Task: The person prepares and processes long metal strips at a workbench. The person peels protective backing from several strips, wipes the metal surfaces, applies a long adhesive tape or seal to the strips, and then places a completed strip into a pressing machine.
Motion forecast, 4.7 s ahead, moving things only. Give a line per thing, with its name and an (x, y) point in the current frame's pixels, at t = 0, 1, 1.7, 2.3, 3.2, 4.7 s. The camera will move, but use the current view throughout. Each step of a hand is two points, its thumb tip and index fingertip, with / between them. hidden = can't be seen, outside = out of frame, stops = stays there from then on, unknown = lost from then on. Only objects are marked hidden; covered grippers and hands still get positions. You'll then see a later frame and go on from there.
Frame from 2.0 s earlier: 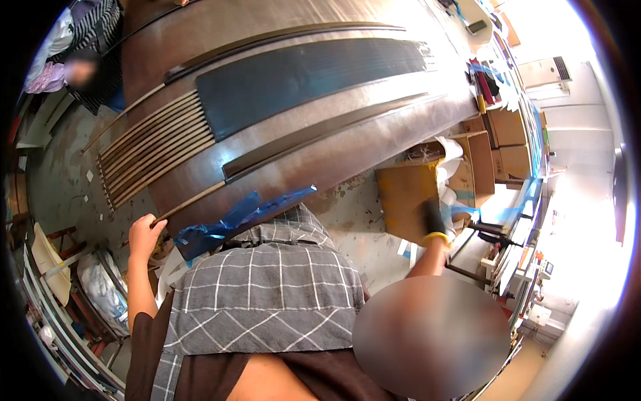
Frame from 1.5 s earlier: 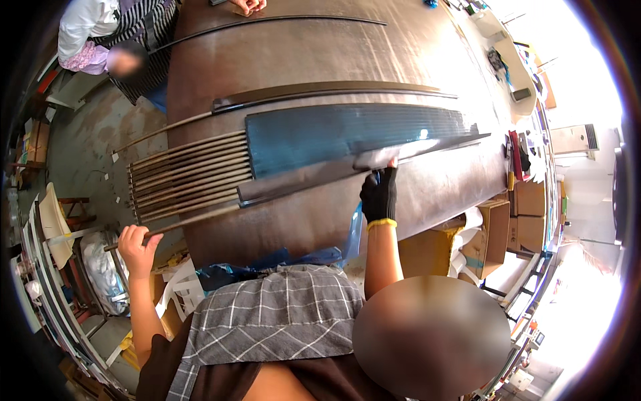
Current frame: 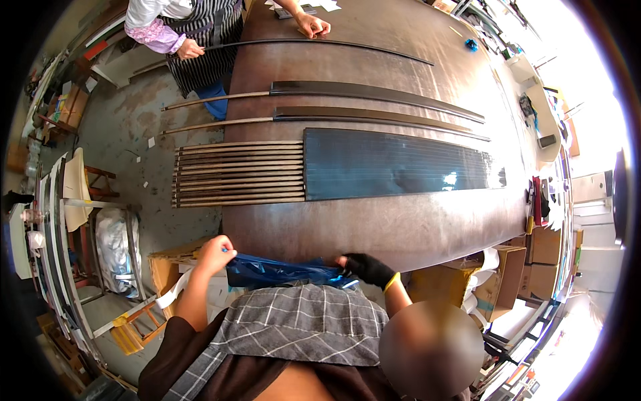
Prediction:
long dark strip on a metal rod: (371, 193) (365, 217) (364, 223) (410, 219) (381, 209) (374, 223)
blue protective film strip: hidden (390, 217) (388, 221) (417, 218) (388, 209) (388, 222)
left hand: (236, 252)/(231, 251) (175, 220)/(185, 226) (252, 238)/(245, 235) (247, 235)/(241, 231) (242, 224)/(234, 217) (198, 242)/(188, 237)
right hand: (349, 250)/(343, 256) (411, 211)/(389, 218) (336, 233)/(364, 205) (424, 213)/(445, 203) (408, 214)/(432, 193) (466, 203)/(483, 195)

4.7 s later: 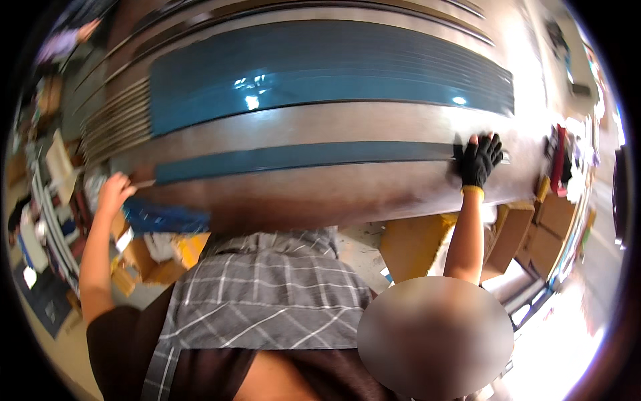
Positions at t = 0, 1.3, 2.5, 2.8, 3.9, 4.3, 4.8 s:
long dark strip on a metal rod: (301, 154) (305, 146) (299, 144) (300, 142) (269, 10) outside outside
blue protective film strip: (320, 153) (300, 154) (300, 153) (433, 155) (296, 132) (277, 98) (212, 104)
left hand: (132, 192)/(124, 190) (175, 177)/(164, 178) (154, 176)/(150, 175) (155, 182)/(142, 182) (106, 113)/(93, 121) (116, 45)/(105, 53) (139, 56)/(153, 48)
right hand: (462, 135)/(488, 129) (213, 169)/(220, 160) (223, 156)/(226, 153) (506, 194)/(508, 183) outside/(310, 3) outside (135, 153)/(145, 148)

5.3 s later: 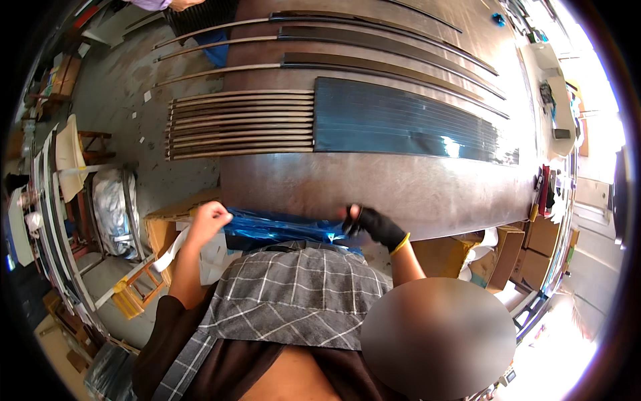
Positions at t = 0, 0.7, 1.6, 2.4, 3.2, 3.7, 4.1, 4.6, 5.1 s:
long dark strip on a metal rod: (381, 149) (385, 156) (370, 179) (434, 183) (370, 173) (402, 173) (422, 184) (377, 180) (366, 171)
blue protective film strip: hidden (410, 167) (393, 187) (461, 187) (394, 178) (432, 180) (458, 184) (418, 180) (378, 180)
left hand: (230, 215)/(227, 216) (176, 170)/(183, 174) (257, 190)/(249, 184) (230, 195)/(224, 190) (250, 187)/(239, 179) (250, 188)/(238, 180) (220, 200)/(214, 186) (236, 194)/(225, 189) (253, 186)/(245, 182)
right hand: (360, 207)/(348, 211) (431, 162)/(412, 162) (369, 181)/(397, 158) (471, 179)/(487, 174) (364, 192)/(394, 160) (386, 170)/(418, 155) (490, 179)/(501, 173) (458, 179)/(478, 168) (245, 208)/(251, 167)

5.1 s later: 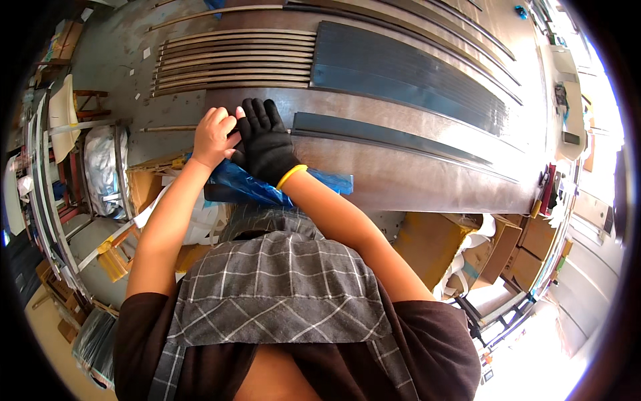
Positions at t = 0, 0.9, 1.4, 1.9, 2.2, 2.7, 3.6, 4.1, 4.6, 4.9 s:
long dark strip on a metal rod: (371, 131) (385, 135) (383, 135) (382, 136) (378, 140) (378, 140) (401, 140) (380, 290) (175, 366) (113, 351)
blue protective film strip: (386, 134) (401, 139) (399, 140) (506, 186) (538, 329) (273, 148) (242, 126) (242, 126) hidden hidden
left hand: (242, 133)/(233, 127) (250, 133)/(238, 128) (249, 132)/(237, 129) (240, 121)/(237, 112) (324, 134)/(347, 140) (231, 151)/(227, 156) (81, 175)/(71, 187) (224, 331)/(218, 340) (195, 368)/(198, 374) (168, 364)/(168, 370)
right hand: (230, 156)/(242, 110) (307, 129)/(317, 125) (302, 134)/(306, 123) (521, 206)/(522, 205) (501, 250)/(506, 244) (344, 151)/(338, 143) (504, 187)/(481, 164) (548, 298)/(557, 268) outside (82, 364)/(82, 373)

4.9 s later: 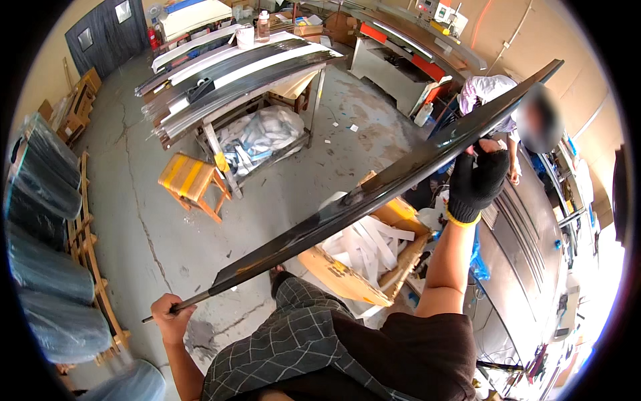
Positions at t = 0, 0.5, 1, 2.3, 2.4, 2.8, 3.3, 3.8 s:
long dark strip on a metal rod: (371, 193) (327, 40) (346, 9) (411, 27) (412, 29) (412, 32) (416, 38) (422, 34)
left hand: (191, 304)/(179, 308) (165, 134)/(155, 142) (238, 40)/(228, 42) (376, 13)/(375, 11) (378, 14)/(377, 12) (381, 18)/(379, 16) (386, 22)/(386, 21) (385, 24)/(386, 21)
right hand: (468, 146)/(478, 143) (373, 26)/(376, 16) (383, 13)/(385, 8) (428, 37)/(429, 37) stops

